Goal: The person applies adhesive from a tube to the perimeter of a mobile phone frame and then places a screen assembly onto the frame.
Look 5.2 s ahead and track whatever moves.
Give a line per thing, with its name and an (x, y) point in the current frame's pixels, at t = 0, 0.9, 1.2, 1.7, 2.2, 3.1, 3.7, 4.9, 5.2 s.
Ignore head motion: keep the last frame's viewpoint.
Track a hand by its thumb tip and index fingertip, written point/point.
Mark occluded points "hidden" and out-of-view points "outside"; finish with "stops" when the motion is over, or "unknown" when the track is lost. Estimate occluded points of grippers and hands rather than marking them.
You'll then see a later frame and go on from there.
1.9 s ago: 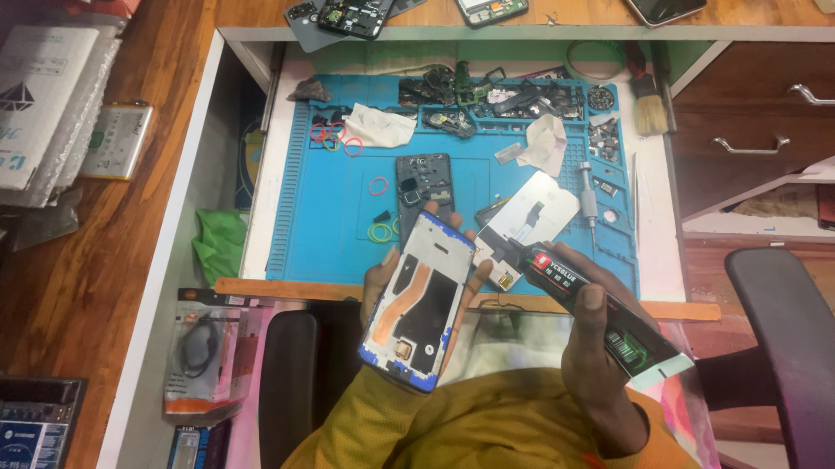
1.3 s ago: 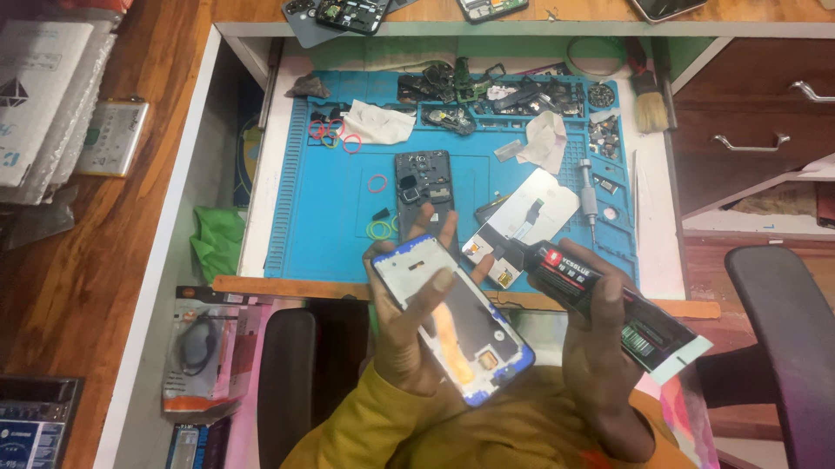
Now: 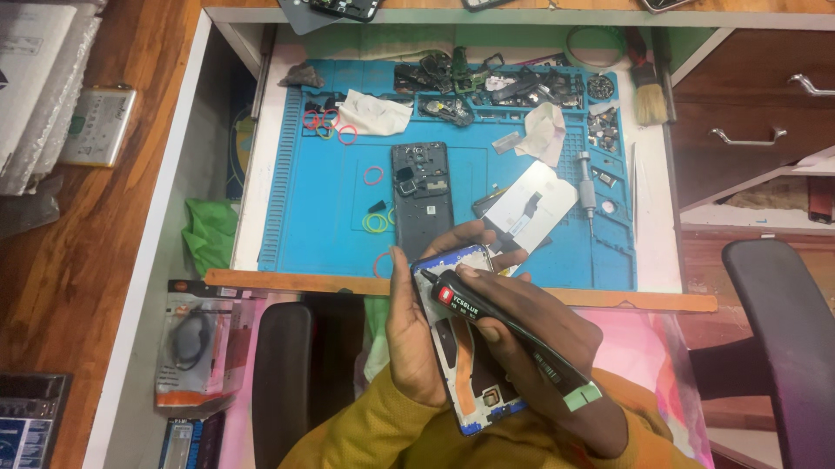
black adhesive tube: (515, 336) (511, 335) (518, 333) (521, 333) (524, 332) (523, 334) (526, 333) (533, 330) (527, 333)
right hand: (480, 318)/(477, 276) (477, 319)/(477, 277) (485, 313)/(483, 272) (486, 311)/(486, 272) (491, 311)/(489, 270) (492, 311)/(491, 270) (495, 309)/(493, 271) (502, 305)/(501, 267) (493, 310)/(492, 269)

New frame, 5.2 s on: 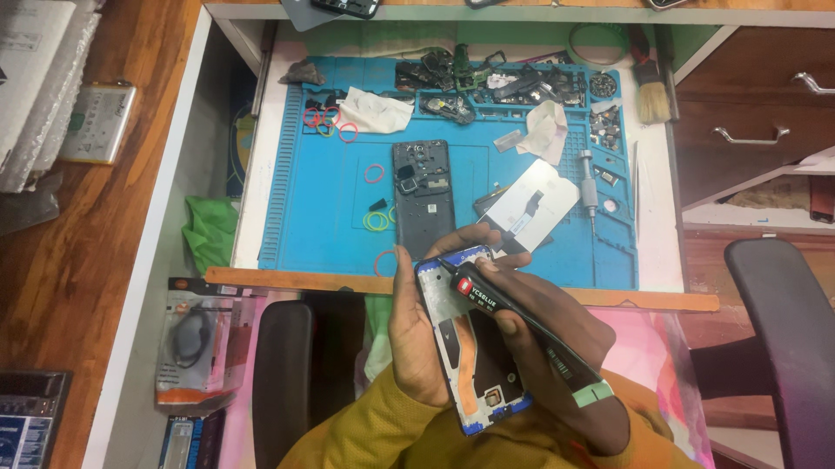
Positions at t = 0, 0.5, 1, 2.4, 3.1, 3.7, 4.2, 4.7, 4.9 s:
black adhesive tube: (530, 331) (531, 329) (535, 327) (539, 328) (539, 328) (541, 326) stops
right hand: (496, 308)/(495, 267) (498, 305)/(497, 265) (505, 304)/(501, 264) (510, 301)/(511, 261) (509, 302)/(508, 261) (515, 297)/(512, 259) stops

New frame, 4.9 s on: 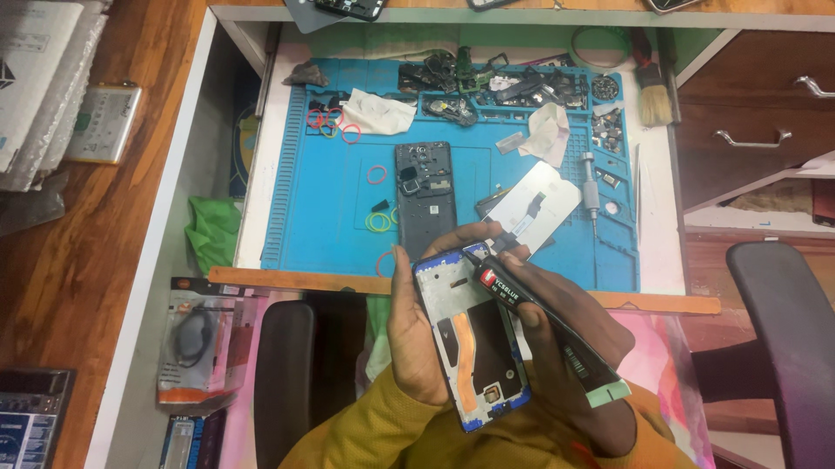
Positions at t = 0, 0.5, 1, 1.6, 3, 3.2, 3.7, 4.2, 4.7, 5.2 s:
black adhesive tube: (548, 327) (549, 325) (591, 311) (594, 308) (578, 311) (555, 328) (544, 329) stops
right hand: (521, 295)/(519, 260) (527, 295)/(522, 261) (583, 288)/(553, 251) (591, 291)/(561, 252) (571, 289)/(543, 253) (538, 305)/(523, 267) (523, 302)/(521, 263) stops

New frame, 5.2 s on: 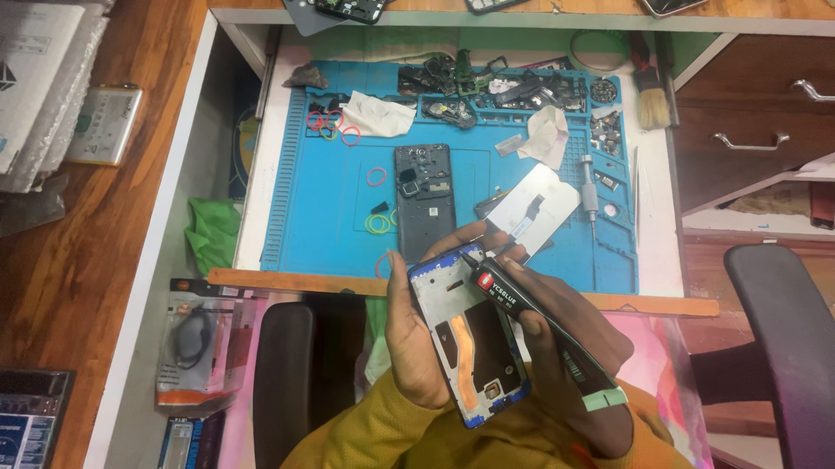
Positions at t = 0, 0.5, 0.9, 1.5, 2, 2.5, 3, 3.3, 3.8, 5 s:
right hand: (524, 305)/(523, 265) (528, 301)/(527, 262) (529, 302)/(528, 262) (529, 305)/(527, 266) (528, 302)/(526, 263) (533, 301)/(530, 262) (539, 298)/(534, 261) (536, 299)/(533, 262) stops

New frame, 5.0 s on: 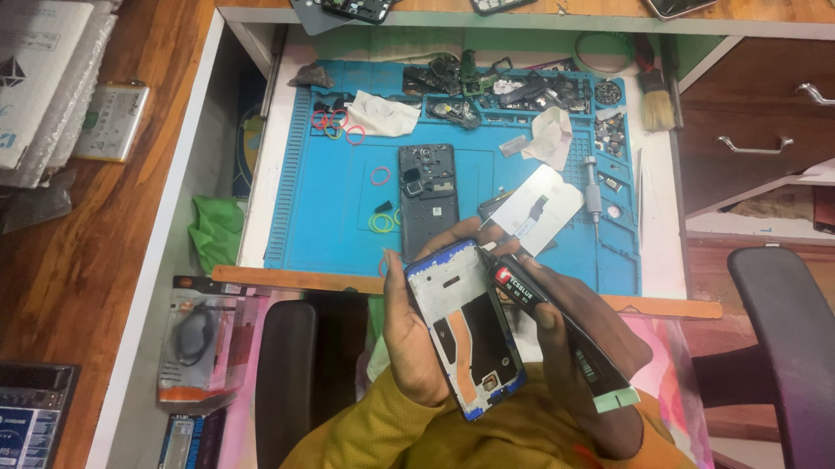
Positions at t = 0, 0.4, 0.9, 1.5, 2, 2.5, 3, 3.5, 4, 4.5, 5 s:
blue-edged phone frame: (466, 328) (461, 319) (432, 314) (501, 299) (482, 312) (465, 301) stops
black adhesive tube: (560, 330) (614, 296) (548, 283) (627, 258) (649, 276) (515, 376) (507, 379) (511, 378) stops
left hand: (382, 251)/(473, 222) (357, 259)/(442, 211) (317, 315)/(366, 228) (393, 249)/(488, 218) (441, 246)/(521, 238) (426, 248)/(488, 221) (430, 252)/(489, 222) stops
right hand: (543, 304)/(540, 271) (633, 281)/(581, 253) (576, 262)/(503, 256) (662, 244)/(594, 221) (667, 254)/(603, 227) (491, 363)/(472, 319) (478, 362)/(467, 315) (482, 359)/(473, 316) stops

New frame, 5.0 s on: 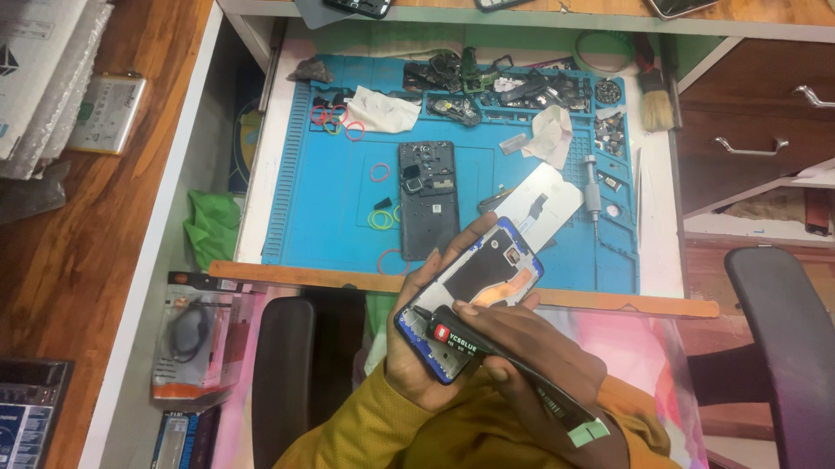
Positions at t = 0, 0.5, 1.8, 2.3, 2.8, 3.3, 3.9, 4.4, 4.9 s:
black adhesive tube: (515, 375) (519, 369) (522, 365) (523, 365) (528, 356) stops
right hand: (487, 355)/(480, 315) (489, 350)/(481, 308) (493, 345)/(486, 301) (493, 338)/(486, 298) (501, 332)/(494, 292) (502, 335)/(491, 295) (506, 325)/(500, 289) stops

